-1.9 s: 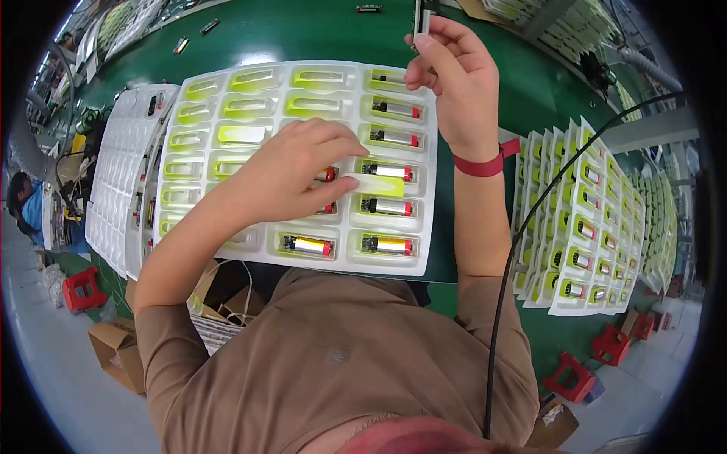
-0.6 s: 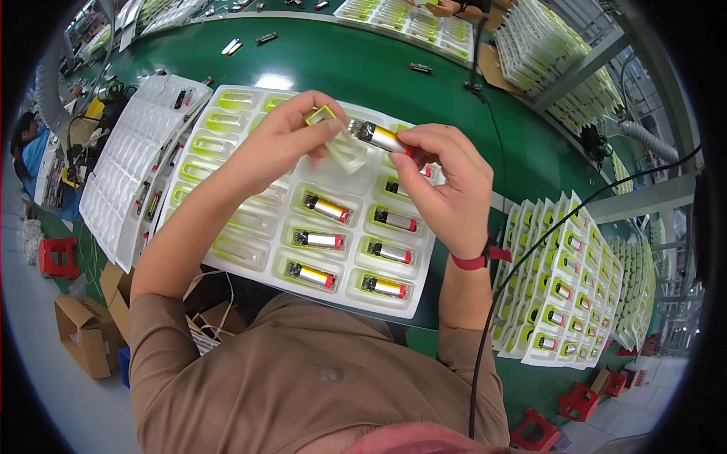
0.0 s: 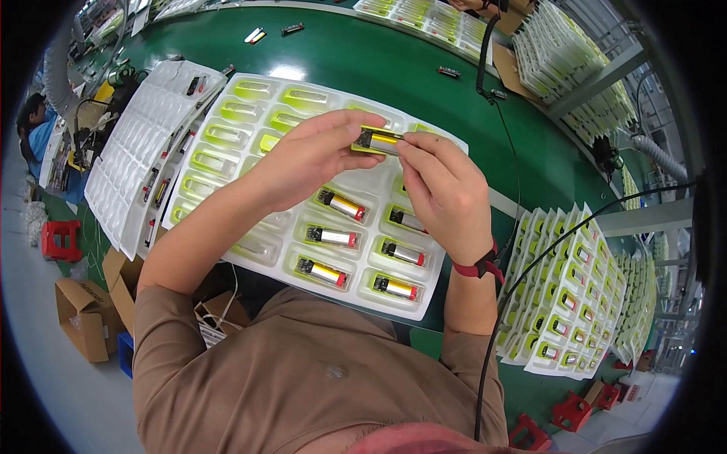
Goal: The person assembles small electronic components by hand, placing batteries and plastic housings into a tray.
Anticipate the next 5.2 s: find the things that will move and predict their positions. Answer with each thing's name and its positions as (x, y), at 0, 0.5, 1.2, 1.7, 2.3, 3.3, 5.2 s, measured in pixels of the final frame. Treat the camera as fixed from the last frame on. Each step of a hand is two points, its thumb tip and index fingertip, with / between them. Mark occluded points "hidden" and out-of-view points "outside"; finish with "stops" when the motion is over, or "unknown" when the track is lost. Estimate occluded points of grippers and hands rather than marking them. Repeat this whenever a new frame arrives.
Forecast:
yellow-green translucent plastic housing: (378, 141) (381, 134) (368, 151) (407, 131) (354, 167) stops
silver battery module with red end: (383, 142) (385, 134) hidden hidden (355, 168) stops
yellow-green translucent plastic housing: (372, 144) (372, 144) (372, 144) (372, 144) (372, 144) (372, 144) (374, 122)
silver battery module with red end: (449, 72) (449, 72) (449, 72) (449, 72) (489, 92) (457, 105) (380, 122)
left hand: (355, 122)/(383, 124) (363, 138)/(377, 119) (330, 152)/(356, 133) (380, 119)/(400, 96) (339, 163)/(348, 156) (350, 131)/(351, 124) (357, 117)/(374, 99)
right hand: (409, 164)/(403, 147) (404, 141)/(410, 116) (386, 172)/(379, 144) (406, 156)/(412, 130) (491, 97)/(492, 78) (479, 118)/(478, 105) (390, 141)/(388, 113)

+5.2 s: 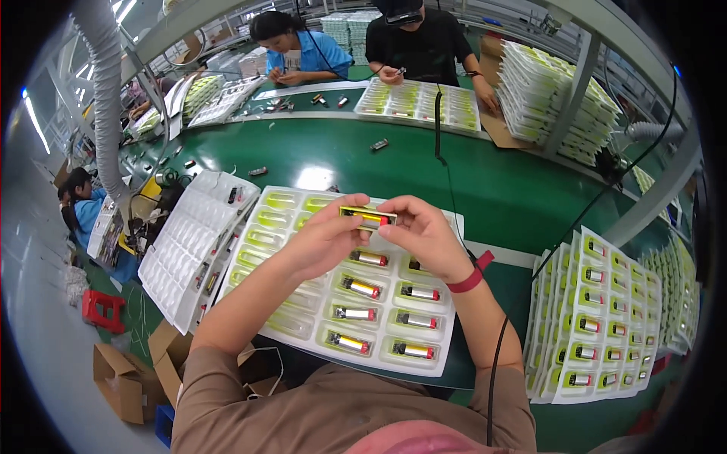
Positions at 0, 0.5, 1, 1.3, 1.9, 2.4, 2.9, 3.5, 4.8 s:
yellow-green translucent plastic housing: (368, 217) (363, 219) (365, 219) (362, 224) (360, 231) (356, 234) (382, 211) (370, 236) (404, 176)
left hand: (353, 216)/(365, 198) (349, 217)/(357, 203) (352, 219)/(363, 199) (350, 227)/(362, 206) (338, 237)/(351, 219) (359, 252)/(362, 237) (359, 182)/(380, 211) (352, 248)/(359, 233) (399, 172)/(407, 157)
right hand: (381, 230)/(376, 208) (378, 231)/(372, 209) (378, 226)/(373, 206) (376, 235)/(374, 211) (378, 246)/(370, 221) (382, 243)/(371, 219) (395, 215)/(386, 195) (383, 247)/(373, 227) (413, 192)/(413, 180)

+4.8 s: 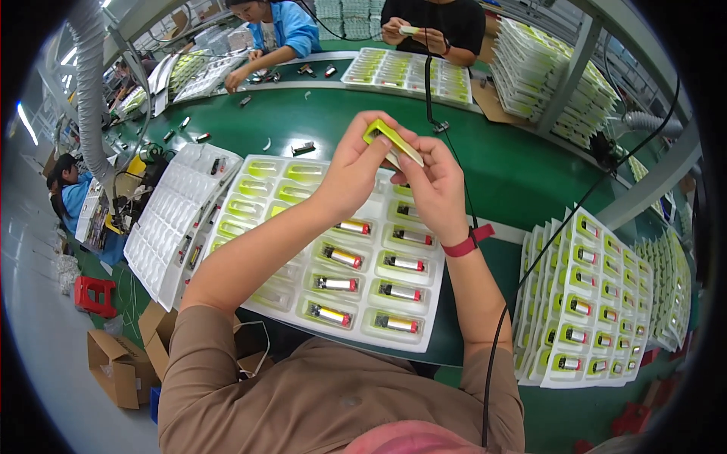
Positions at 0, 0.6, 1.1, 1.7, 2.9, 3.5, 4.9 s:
yellow-green translucent plastic housing: (393, 143) (365, 191) (359, 204) stops
silver battery module with red end: hidden (366, 190) (359, 204) stops
yellow-green translucent plastic housing: (353, 177) (353, 177) (353, 177) (358, 173) (354, 195) (347, 194) (368, 176)
silver battery module with red end: (303, 149) (303, 149) (303, 149) (325, 133) (346, 186) (335, 193) hidden
left hand: (387, 136)/(396, 122) (349, 178)/(354, 176) (347, 187)/(353, 182) (355, 183)/(355, 176) (336, 169)/(363, 183) (338, 185)/(364, 180) (354, 186)/(367, 170)
right hand: (402, 158)/(402, 146) (402, 168)/(403, 159) (379, 126)/(377, 120) (341, 143)/(341, 136) (394, 196)/(391, 185) (389, 198)/(377, 191) (379, 185)/(374, 165)

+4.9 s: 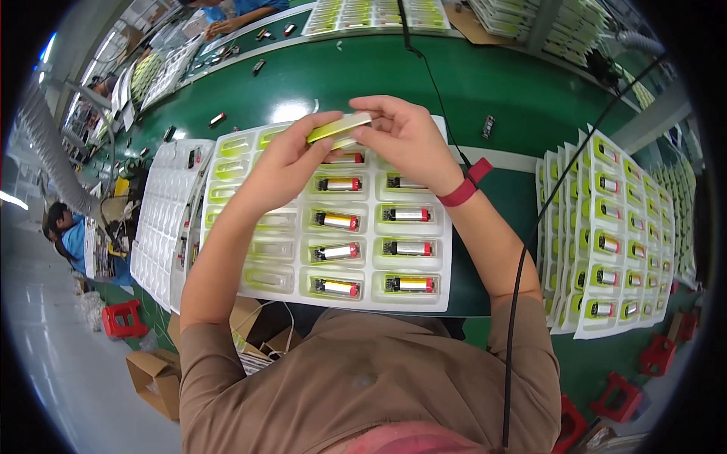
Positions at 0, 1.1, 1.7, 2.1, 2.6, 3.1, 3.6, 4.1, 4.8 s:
yellow-green translucent plastic housing: (273, 138) (273, 138) (273, 138) (277, 125) (317, 140) (331, 137) (325, 132) (332, 126) (271, 130)
silver battery module with red end: (487, 126) hidden (476, 95) (374, 102) (353, 113) (326, 135) (323, 131) (294, 130) (270, 131)
left hand: (326, 142)/(339, 121) (325, 130)/(332, 123) (278, 143)/(284, 134) (282, 132)/(277, 120) (306, 124)/(328, 120) (307, 122)/(343, 115) (322, 135)/(342, 113) (325, 143)/(334, 118) (265, 137)/(274, 129)
right hand: (355, 134)/(345, 113) (498, 108)/(503, 99) (475, 86)/(467, 75) (401, 99)/(394, 81) (385, 122)/(375, 103) (367, 131)/(353, 118) (362, 129)/(345, 116) (358, 132)/(352, 109) (340, 105)/(339, 91)

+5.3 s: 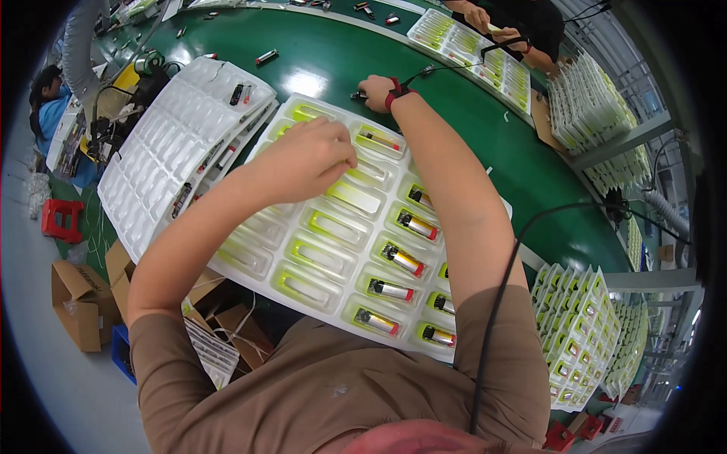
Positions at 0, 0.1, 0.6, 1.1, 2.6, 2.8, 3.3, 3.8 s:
yellow-green translucent plastic housing: (369, 170) (370, 172) (387, 152) (473, 199) (458, 207) (457, 208) (356, 158) (368, 167)
silver battery module with red end: (360, 95) (364, 96) (485, 171) (519, 244) hidden hidden (358, 159) (371, 167)
left hand: (342, 164)/(348, 160) (342, 170)/(348, 165) (360, 145)/(377, 147) (430, 166)/(447, 167) (408, 198)/(439, 179) (411, 196)/(444, 179) (334, 148)/(348, 144) (337, 185)/(353, 168)
right hand: (365, 98)/(360, 89) (372, 97)/(369, 93) (478, 167)/(480, 142) (477, 219)/(481, 209) (465, 218)/(469, 202) (458, 225)/(466, 200) (540, 206)/(546, 200) (549, 211)/(554, 206)

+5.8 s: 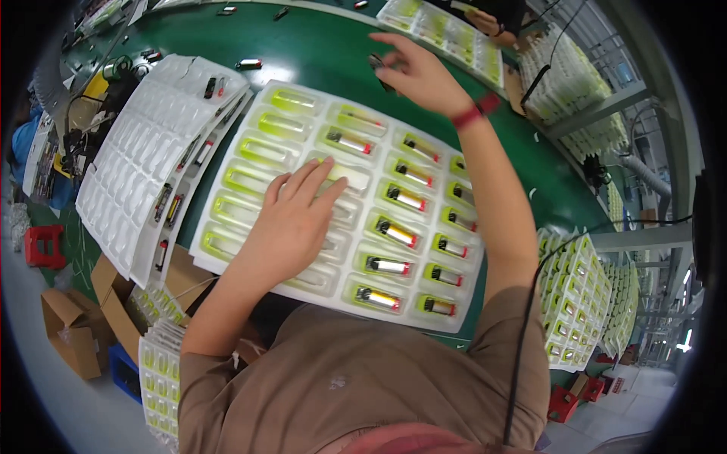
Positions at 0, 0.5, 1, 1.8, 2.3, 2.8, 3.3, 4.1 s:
yellow-green translucent plastic housing: (345, 176) (344, 170) (399, 168) (423, 179) (423, 183) (425, 185) (432, 179) (441, 168)
silver battery module with red end: (381, 72) (566, 198) (592, 230) (497, 214) (477, 215) (481, 200) hidden hidden
left hand: (323, 218)/(342, 181) (317, 176)/(332, 153) (378, 148)/(383, 152) (405, 159)/(428, 160) (411, 165)/(432, 167) (410, 187)/(424, 165) (409, 187)/(428, 163) (404, 168)/(430, 148)
right hand: (383, 72)/(375, 45) (523, 153)/(519, 129) (518, 167)/(515, 159) (461, 197)/(465, 186) (451, 195)/(451, 186) (435, 199)/(437, 167) (448, 197)/(446, 172) (455, 184)/(459, 163)

